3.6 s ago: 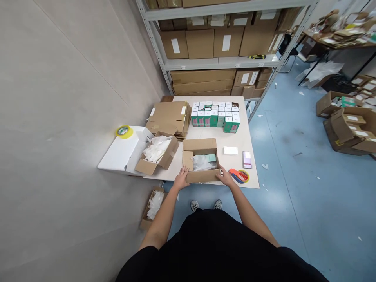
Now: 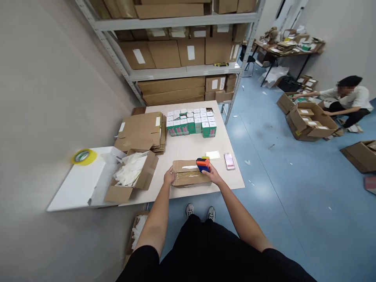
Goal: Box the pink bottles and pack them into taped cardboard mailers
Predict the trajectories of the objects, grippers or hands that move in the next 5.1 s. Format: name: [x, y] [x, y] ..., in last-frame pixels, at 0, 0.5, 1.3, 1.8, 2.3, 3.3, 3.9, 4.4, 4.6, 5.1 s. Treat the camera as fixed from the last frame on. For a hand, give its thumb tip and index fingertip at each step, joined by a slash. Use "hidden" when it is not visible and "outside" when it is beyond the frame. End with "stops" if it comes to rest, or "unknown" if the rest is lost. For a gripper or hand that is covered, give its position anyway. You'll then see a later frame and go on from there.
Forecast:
small cardboard mailer box: [191, 173] [189, 174] [189, 174] [189, 174] [189, 174] [191, 173] [198, 174] [200, 173] [199, 172] [192, 172]
orange and blue tape dispenser: [203, 164] [196, 167] [185, 170] [194, 170] [194, 166] [195, 168] [204, 169] [221, 166] [230, 164] [222, 166]
left hand: [177, 172]/[173, 166] [183, 161]/[185, 160] [182, 162]/[183, 162] [164, 158]/[165, 159] [167, 169]/[167, 172] [174, 170]/[177, 172] [182, 171]/[183, 174] [183, 171]/[184, 174] [182, 171]/[184, 174] [175, 172]/[177, 175]

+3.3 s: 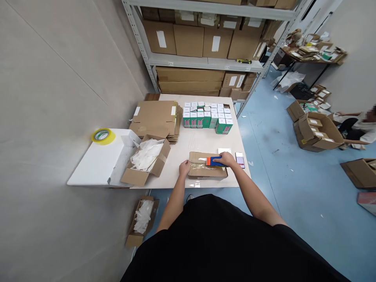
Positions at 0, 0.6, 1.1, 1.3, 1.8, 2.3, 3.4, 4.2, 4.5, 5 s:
small cardboard mailer box: [207, 165] [212, 167] [214, 166] [214, 166] [206, 165] [194, 164] hidden [223, 167] [219, 167] [213, 162]
orange and blue tape dispenser: [214, 161] [221, 163] [239, 162] [247, 162] [240, 163] [209, 159] [207, 160] [228, 163] [234, 164] [243, 169]
left hand: [189, 161]/[191, 163] [196, 163]/[196, 165] [197, 162]/[197, 165] [197, 162]/[197, 165] [189, 162]/[190, 165] [176, 161]/[177, 161] unknown
right hand: [212, 161]/[220, 161] [219, 164]/[225, 161] [236, 162]/[242, 160] [246, 163]/[252, 162] [239, 163]/[245, 164] [208, 157]/[214, 158] [205, 158]/[212, 159] [225, 163]/[232, 161] [233, 164]/[240, 165] [242, 168]/[249, 172]

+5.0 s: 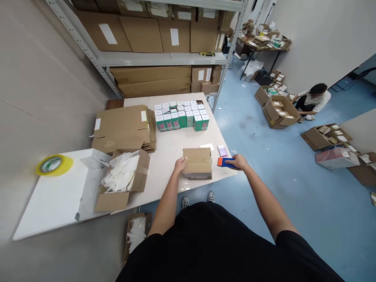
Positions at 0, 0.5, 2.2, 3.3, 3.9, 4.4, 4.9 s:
small cardboard mailer box: [197, 163] hidden [190, 162] [177, 160] [168, 162] stops
orange and blue tape dispenser: [226, 162] [183, 162] hidden [182, 155] [195, 161] [209, 164] [213, 166]
right hand: [225, 161]/[232, 164] [181, 162]/[188, 162] unknown

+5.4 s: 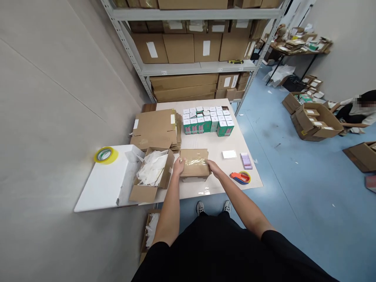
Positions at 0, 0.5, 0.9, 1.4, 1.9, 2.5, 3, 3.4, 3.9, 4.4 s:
small cardboard mailer box: [194, 164] [208, 155] [208, 160] stops
white shipping label: [229, 154] [229, 154] [229, 154] [229, 154] [228, 153] [229, 153] [229, 155] [223, 150] [222, 147] [217, 143]
left hand: [185, 159]/[186, 159] [200, 165]/[196, 159] [198, 161]/[197, 157] [226, 148]/[224, 144] [228, 153]/[225, 152] [225, 154]/[222, 151] [225, 153]/[223, 153] [218, 147]/[214, 150] [217, 144]/[212, 148] [216, 147]/[212, 148]
right hand: [206, 159]/[203, 161] [224, 160]/[219, 160] [227, 164]/[225, 163] [239, 149]/[238, 146] [231, 159]/[231, 154] [234, 159]/[231, 154] [240, 151]/[235, 147] [234, 149]/[230, 147] [233, 145]/[233, 147] [240, 147]/[239, 146]

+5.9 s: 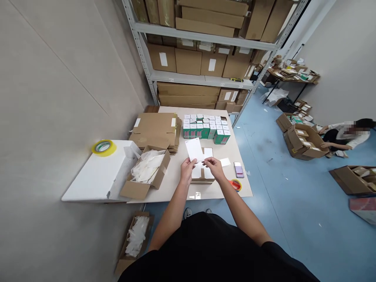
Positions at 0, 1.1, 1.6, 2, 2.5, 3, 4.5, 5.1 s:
white shipping label: [194, 150] [203, 149] [208, 159] [210, 161] [213, 163] [217, 168] [175, 182] [84, 272]
strip of label backing paper: hidden hidden hidden hidden hidden [225, 167] [197, 181] [120, 242]
left hand: [197, 158]/[196, 158] [206, 158]/[203, 158] [213, 162]/[211, 160] [209, 160]/[209, 160] [219, 165]/[218, 163] [224, 167]/[222, 164] [170, 190]/[170, 190] outside/[83, 281]
right hand: [204, 160]/[204, 161] [213, 160]/[213, 161] [214, 161]/[213, 162] [215, 164]/[214, 165] [219, 166]/[217, 167] [228, 167]/[226, 169] [200, 177]/[203, 178] [120, 240]/[125, 233]

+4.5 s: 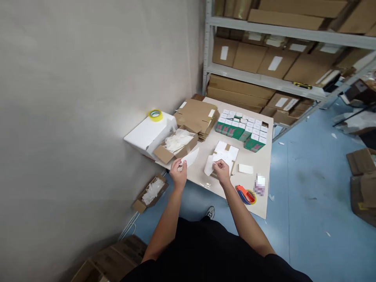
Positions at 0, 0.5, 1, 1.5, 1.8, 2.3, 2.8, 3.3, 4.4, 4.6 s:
white shipping label: [190, 157] [118, 183] [78, 215] [82, 206] [104, 183] [168, 156] [215, 157] [223, 161] stops
strip of label backing paper: [209, 166] [140, 179] hidden hidden hidden hidden hidden hidden hidden hidden
left hand: [184, 161]/[184, 161] [112, 189]/[116, 188] [77, 222]/[79, 221] [83, 211]/[87, 210] [105, 191]/[108, 191] [171, 171]/[170, 169] [209, 164]/[204, 164] [215, 164]/[214, 163] [215, 165]/[220, 162] [217, 167]/[220, 161]
right hand: [212, 164]/[215, 166] [141, 178]/[145, 176] unknown

